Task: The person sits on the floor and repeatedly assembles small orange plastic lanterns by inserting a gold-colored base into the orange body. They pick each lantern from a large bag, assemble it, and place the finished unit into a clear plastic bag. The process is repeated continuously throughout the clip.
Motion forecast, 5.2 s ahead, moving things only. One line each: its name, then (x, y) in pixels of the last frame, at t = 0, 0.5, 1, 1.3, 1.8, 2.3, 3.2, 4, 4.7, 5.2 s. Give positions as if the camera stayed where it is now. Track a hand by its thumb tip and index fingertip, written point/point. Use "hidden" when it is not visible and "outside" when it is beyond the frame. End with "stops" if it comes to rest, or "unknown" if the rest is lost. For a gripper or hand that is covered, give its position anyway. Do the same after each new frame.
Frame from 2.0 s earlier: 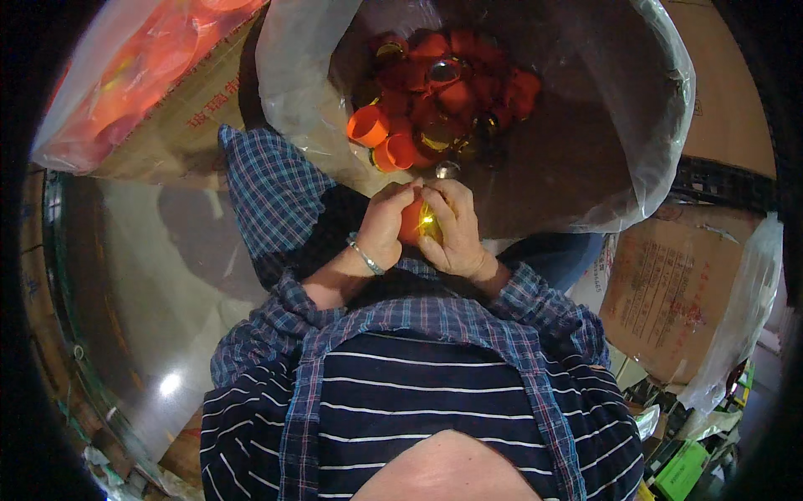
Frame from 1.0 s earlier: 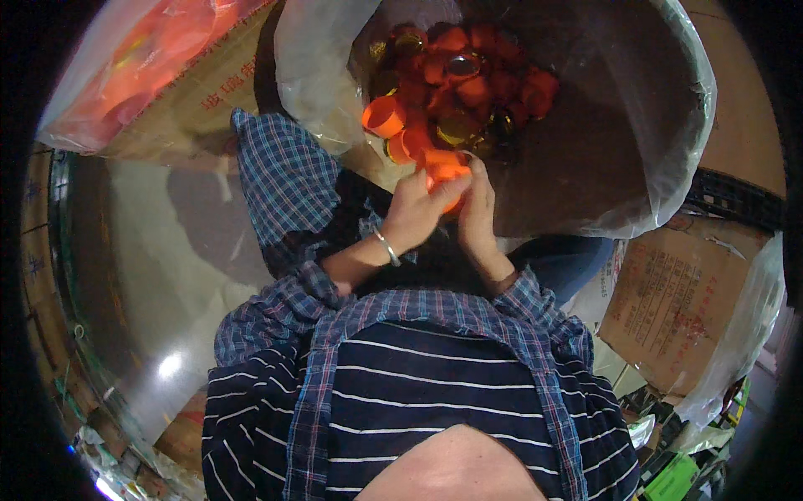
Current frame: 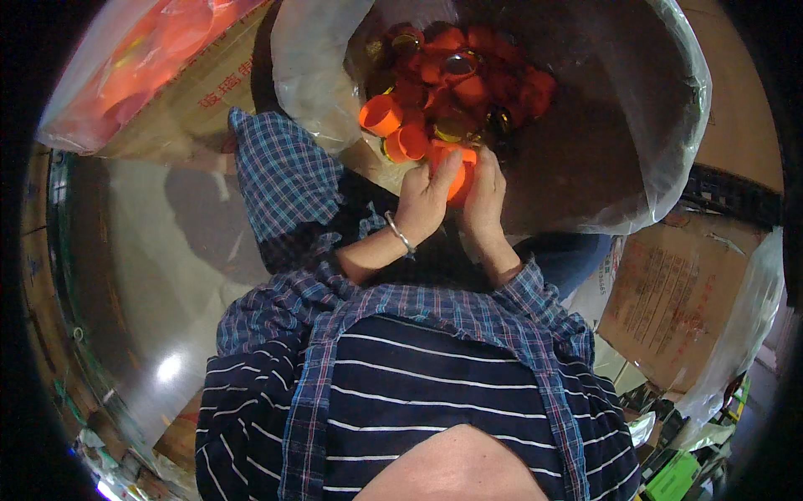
orange plastic lantern with gold base: (453, 173) (451, 166) (464, 181) (484, 187) (482, 189) (478, 202) (453, 193) (450, 163) (450, 163) hidden
left hand: (458, 156)/(461, 162) (430, 121)/(451, 134) (465, 148)/(461, 143) (492, 226)/(475, 162) (494, 228)/(471, 151) (493, 236)/(474, 173) (442, 161)/(454, 158) (428, 167)/(427, 162) (428, 150)/(427, 157) (398, 120)/(415, 115)
right hand: (482, 153)/(466, 145) (483, 156)/(463, 142) (500, 157)/(467, 153) (526, 165)/(488, 153) (526, 156)/(491, 151) (506, 163)/(478, 164) (444, 199)/(474, 161) (458, 92)/(462, 71) (454, 112)/(460, 102) (464, 136)/(462, 122)

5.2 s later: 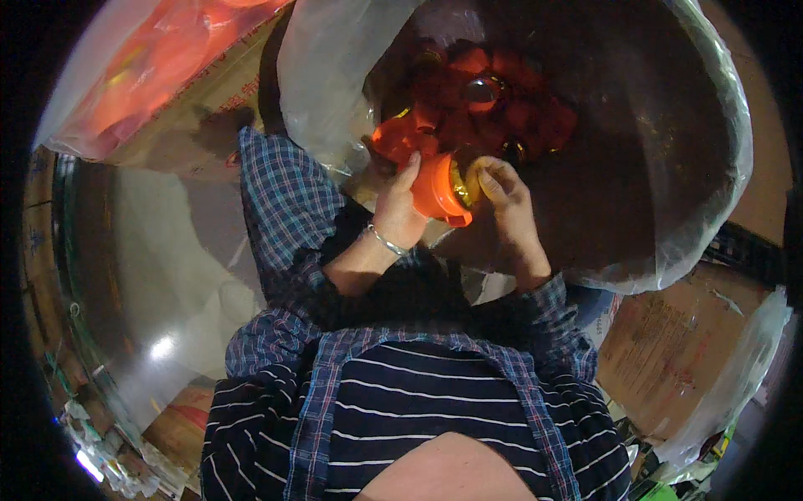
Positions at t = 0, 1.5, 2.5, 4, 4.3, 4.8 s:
orange plastic lantern body: (438, 190) (474, 208) (464, 200) (421, 177) (422, 189) (422, 206)
gold lantern base: (468, 183) hidden (492, 192) hidden hidden hidden
left hand: (413, 155)/(432, 150) (479, 267)/(477, 224) (474, 212)/(472, 191) (441, 196)/(428, 191) (429, 210)/(421, 203) (445, 238)/(441, 227)
right hand: (480, 177)/(479, 160) (521, 191)/(481, 180) (492, 186)/(473, 165) (491, 183)/(495, 176) (505, 177)/(510, 169) (472, 116)/(475, 102)

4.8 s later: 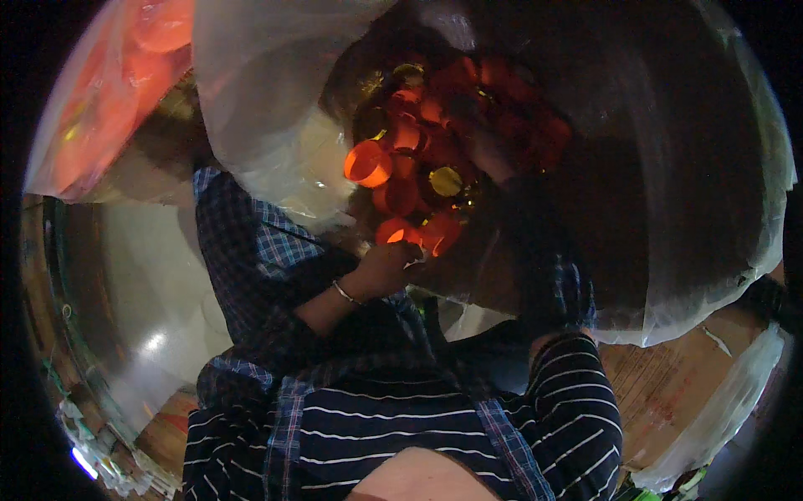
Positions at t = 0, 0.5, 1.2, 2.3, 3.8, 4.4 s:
orange plastic lantern with gold base: hidden (486, 194) (442, 282) (424, 294) (398, 273) (367, 217)
left hand: (421, 272)/(417, 258) (428, 231)/(424, 227) (430, 252)/(449, 234) (419, 238)/(438, 239) (383, 229)/(408, 223) (410, 241)/(401, 232)
right hand: (457, 133)/(461, 117) (496, 207)/(508, 192) (491, 259)/(494, 229) (441, 287)/(460, 254) (419, 276)/(432, 241) (467, 226)/(472, 215)

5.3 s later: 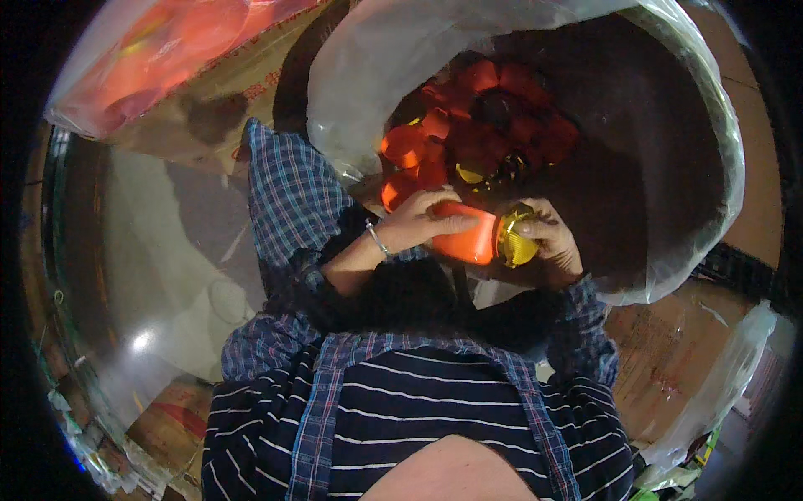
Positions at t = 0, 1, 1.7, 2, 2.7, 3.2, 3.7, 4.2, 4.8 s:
orange plastic lantern body: (464, 233) (460, 241) (454, 251) (466, 249) (463, 258) (463, 242) (452, 230) (445, 235) (440, 218)
gold lantern base: (516, 235) (486, 241) (474, 265) (480, 268) (471, 282) (484, 259) (476, 232) (465, 234) (451, 225)
left hand: (465, 225)/(459, 209) (445, 211)/(462, 208) (471, 257)/(475, 238) (479, 294)/(471, 233) (475, 303)/(472, 250) (481, 236)/(480, 227) (449, 194)/(463, 199) (436, 192)/(451, 196) (432, 194)/(439, 191)
right hand: (522, 229)/(499, 213) (464, 251)/(497, 203) (492, 226)/(465, 219) (501, 233)/(481, 222) (484, 243)/(470, 238) (507, 205)/(479, 196) (464, 238)/(485, 207) (458, 238)/(475, 209) (458, 214)/(467, 195)

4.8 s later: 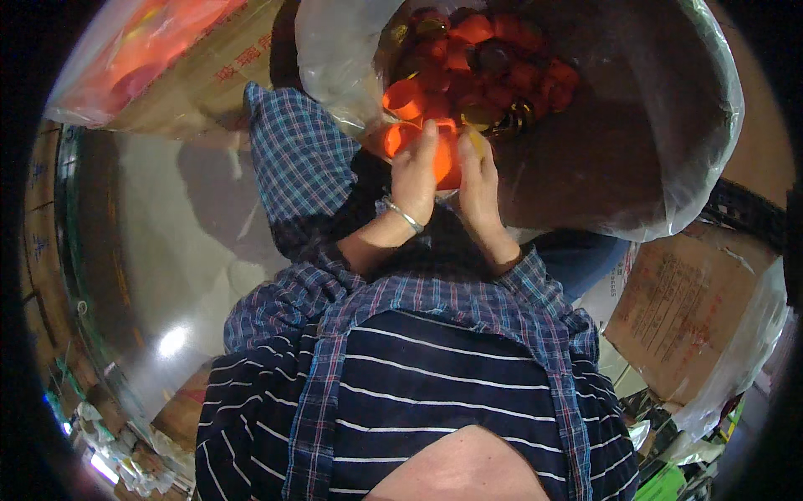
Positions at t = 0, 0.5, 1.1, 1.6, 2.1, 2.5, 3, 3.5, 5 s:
orange plastic lantern with gold base: hidden hidden (471, 160) (446, 166) (448, 149) (457, 153) (469, 159) hidden hidden
orange plastic lantern with gold base: (400, 140) (400, 140) (413, 141) (415, 134) (416, 129) (397, 137) hidden hidden hidden
orange plastic lantern body: (444, 155) (427, 172) (398, 184) hidden hidden hidden hidden hidden hidden
gold lantern base: (457, 163) (445, 158) (387, 204) hidden hidden hidden hidden hidden hidden
orange plastic lantern with gold base: (403, 99) (403, 99) (403, 99) (403, 99) (392, 92) (382, 50) hidden hidden hidden
left hand: (431, 127)/(440, 127) (402, 140)/(423, 135) (400, 143)/(399, 125) (393, 122)/(391, 115) (391, 115)/(390, 111) (378, 132)/(368, 108) unknown
right hand: (459, 145)/(469, 129) (424, 167)/(452, 134) (480, 159)/(478, 140) (457, 165)/(453, 165) (438, 162)/(431, 155) (434, 152)/(432, 151) (474, 158)/(469, 158) unknown

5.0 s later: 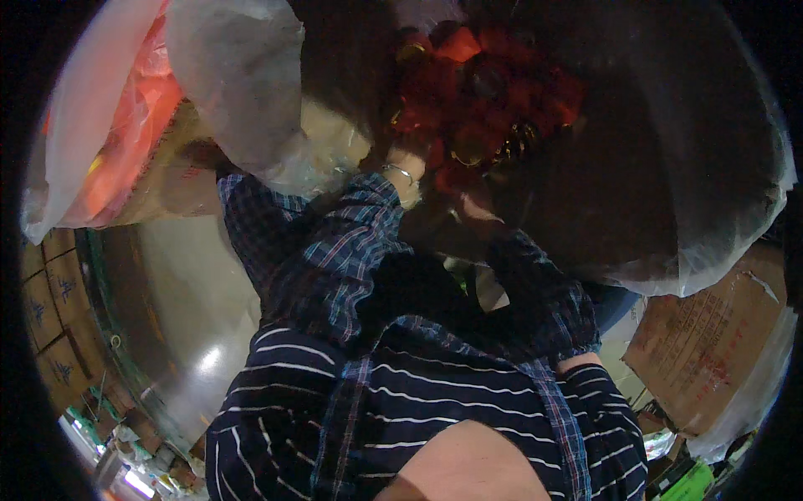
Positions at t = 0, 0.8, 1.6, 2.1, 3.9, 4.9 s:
orange plastic lantern with gold base: hidden (418, 165) (391, 175) (394, 185) hidden hidden
orange plastic lantern with gold base: hidden (473, 203) (423, 187) (453, 166) hidden hidden
left hand: (421, 153)/(422, 140) (426, 130)/(427, 115) (397, 149)/(396, 139) (401, 163)/(406, 165) (100, 129)/(94, 111) (431, 180)/(430, 178)
right hand: (445, 187)/(448, 178) (476, 195)/(470, 181) (414, 145)/(411, 136) (451, 152)/(446, 144) unknown

